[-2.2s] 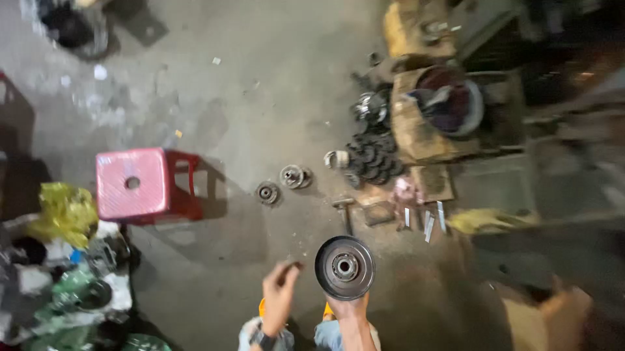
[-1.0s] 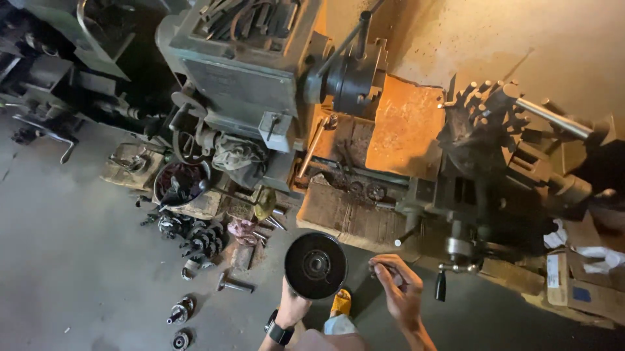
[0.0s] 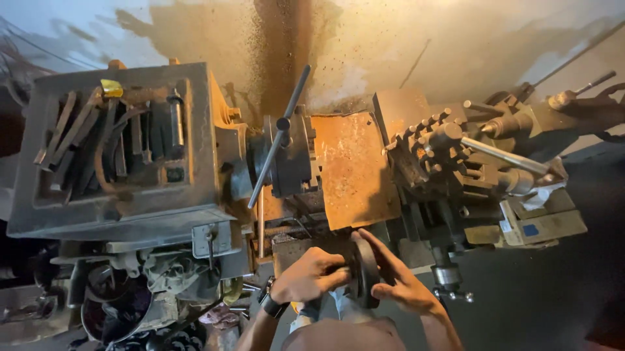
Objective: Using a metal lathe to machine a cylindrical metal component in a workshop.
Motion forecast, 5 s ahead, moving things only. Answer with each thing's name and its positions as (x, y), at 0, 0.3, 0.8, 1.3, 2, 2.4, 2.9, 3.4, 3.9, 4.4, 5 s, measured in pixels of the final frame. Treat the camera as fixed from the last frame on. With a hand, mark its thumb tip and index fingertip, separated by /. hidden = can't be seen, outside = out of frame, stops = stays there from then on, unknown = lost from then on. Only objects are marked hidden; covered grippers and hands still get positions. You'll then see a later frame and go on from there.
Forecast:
round steel clutch drum with shaft: (362, 270) (371, 231) (376, 215) (376, 207) (385, 211) (372, 205) (350, 198) (337, 215) (332, 235) (334, 232) (334, 225)
left hand: (346, 274)/(341, 272) (355, 206)/(351, 203) (379, 196)/(366, 186) (349, 211)/(351, 202) (331, 212)/(335, 192) (365, 189)/(333, 168) (358, 200)/(347, 194) (315, 213)/(332, 211) (312, 224)/(327, 222) stops
right hand: (381, 286)/(362, 231) (402, 221)/(362, 211) (404, 204)/(366, 200) (410, 187)/(364, 183) (420, 196)/(378, 189) (396, 201)/(370, 189) (367, 197)/(375, 173) (396, 200)/(396, 189) (359, 235)/(347, 223) (351, 233)/(346, 223) (382, 217)/(381, 212)

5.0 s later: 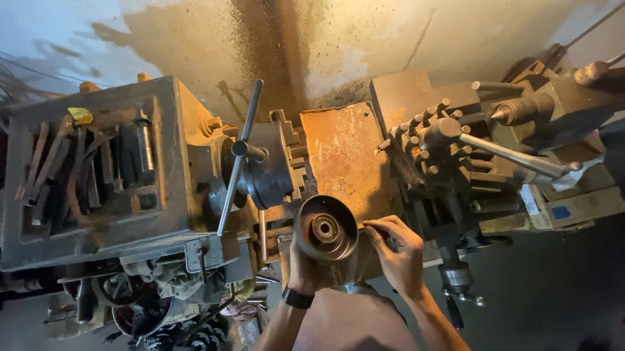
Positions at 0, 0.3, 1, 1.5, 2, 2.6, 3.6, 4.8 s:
round steel clutch drum with shaft: (326, 228) (336, 202) (351, 183) (353, 193) (365, 208) (362, 202) (311, 154) (314, 155)
T-handle chuck key: (243, 151) (243, 151) (243, 151) (243, 151) (243, 151) (243, 151) (237, 130) (260, 131)
left hand: (303, 228)/(320, 222) (321, 204)/(320, 208) (326, 189)/(331, 200) (331, 193)/(332, 198) (339, 186)/(347, 192) (336, 255)/(344, 233) (302, 88)/(293, 83) (257, 216)/(256, 202)
right hand: (368, 228)/(368, 223) (379, 215)/(384, 204) (360, 224)/(369, 220) (379, 192)/(374, 174) (393, 198)/(365, 193) (390, 183)/(350, 176) (313, 143)/(305, 136) (317, 150)/(312, 141)

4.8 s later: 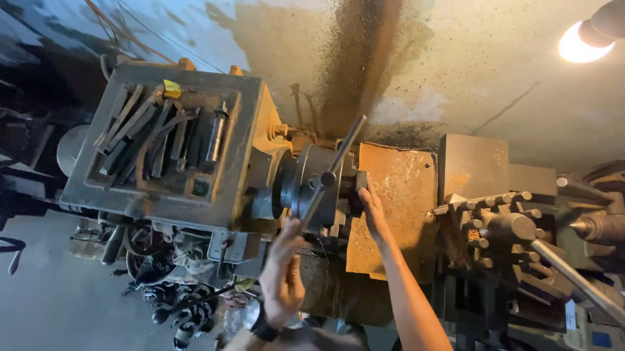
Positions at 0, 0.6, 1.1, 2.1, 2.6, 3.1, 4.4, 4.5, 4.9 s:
T-handle chuck key: (328, 179) (306, 171) (312, 167) (318, 171) (364, 291) (379, 311) (404, 297) (404, 296) (399, 290)
left hand: (294, 252)/(297, 237) (246, 111)/(261, 112) (408, 219)/(396, 185) (247, 73)/(277, 82) (267, 258)/(259, 252) (218, 257)/(213, 261) (327, 286)/(317, 268) (330, 285)/(322, 266) (340, 279)/(333, 259)
right hand: (364, 191)/(361, 178) (358, 185)/(354, 176) (382, 197)/(369, 177) (316, 216)/(327, 160) (359, 291)/(363, 295) (373, 310)/(373, 306) (391, 298)/(389, 298) (392, 297)/(389, 295) (389, 293)/(387, 291)

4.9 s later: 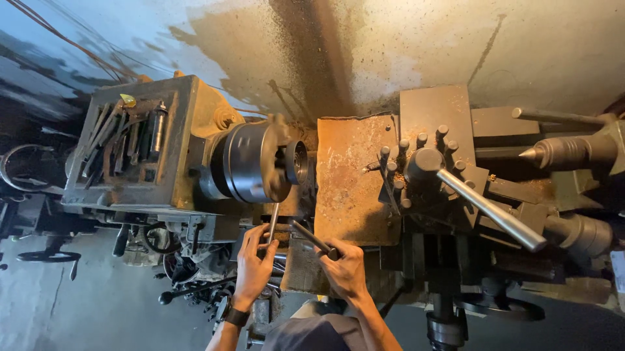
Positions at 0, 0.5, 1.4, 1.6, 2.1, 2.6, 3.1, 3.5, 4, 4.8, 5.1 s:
round steel clutch drum with shaft: (296, 163) (296, 163) (293, 166) (289, 166) (289, 166) (289, 166) (289, 166) (289, 166) (296, 163) (287, 167) (284, 166)
T-handle chuck key: (318, 243) (330, 225) (322, 205) (313, 221) (304, 234) (306, 235) (317, 234) (318, 233) (319, 204) (328, 225) (325, 235)
small black switch lever: (196, 237) (196, 237) (196, 237) (196, 237) (211, 233) (203, 235) (187, 237) stops
left hand: (275, 242)/(268, 224) (274, 197)/(267, 173) (289, 181)/(287, 154) (257, 200)/(249, 183) (220, 237)/(217, 243) (208, 245)/(201, 235) (237, 241)/(228, 224) (246, 237)/(240, 221) (287, 169)/(293, 147) (293, 183)/(292, 158) (208, 228)/(186, 227)
right hand: (318, 249)/(320, 248) (319, 237)/(319, 242) (310, 210)/(310, 208) (299, 230)/(302, 226) (290, 248)/(294, 243) (292, 249)/(296, 246) (303, 248)/(306, 244) (304, 246)/(308, 242) (308, 211)/(310, 212) (316, 233)/(318, 229) (310, 246)/(314, 243)

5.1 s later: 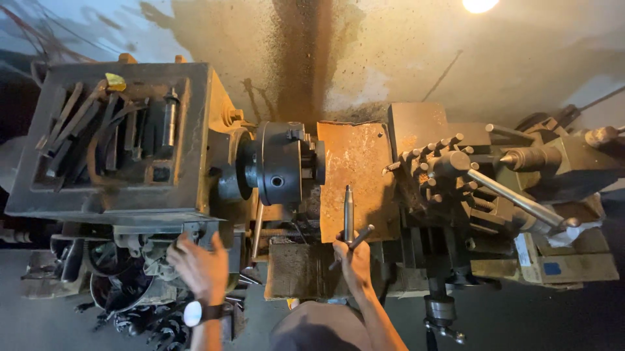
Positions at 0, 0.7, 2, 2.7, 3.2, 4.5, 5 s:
T-handle chuck key: (350, 230) (345, 237) (348, 236) (347, 233) (334, 202) (295, 148) (273, 147)
left hand: (214, 234)/(186, 235) (205, 239)/(187, 250) (300, 255)/(296, 239) (296, 244)/(293, 229) (318, 163)/(320, 140) (245, 199)/(224, 165) (254, 182)/(238, 152)
right hand: (336, 243)/(337, 240) (331, 250)/(333, 247) (336, 252)/(336, 248) (335, 249)/(336, 245) (322, 210)/(324, 213) (294, 167)/(296, 164) (288, 154)/(303, 116)

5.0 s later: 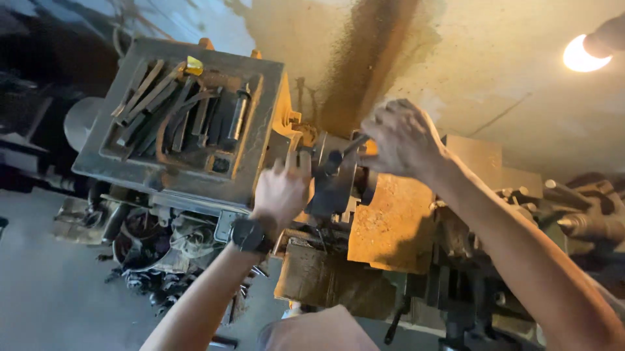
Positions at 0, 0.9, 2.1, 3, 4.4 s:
T-handle chuck key: (335, 158) (308, 269) (338, 231) stops
small black switch lever: (230, 232) (230, 232) hidden (237, 229) (331, 237)
short cylindrical metal tool with hollow end: hidden hidden hidden (410, 290) (409, 274)
left hand: (307, 187)/(299, 155) (307, 283)/(302, 281) (409, 298)/(407, 283) (247, 232)/(228, 232) (395, 252)/(392, 238)
right hand: (350, 169)/(372, 135) (359, 285)/(352, 288) (515, 300)/(511, 294) (390, 302)/(396, 294) (394, 283)/(397, 276)

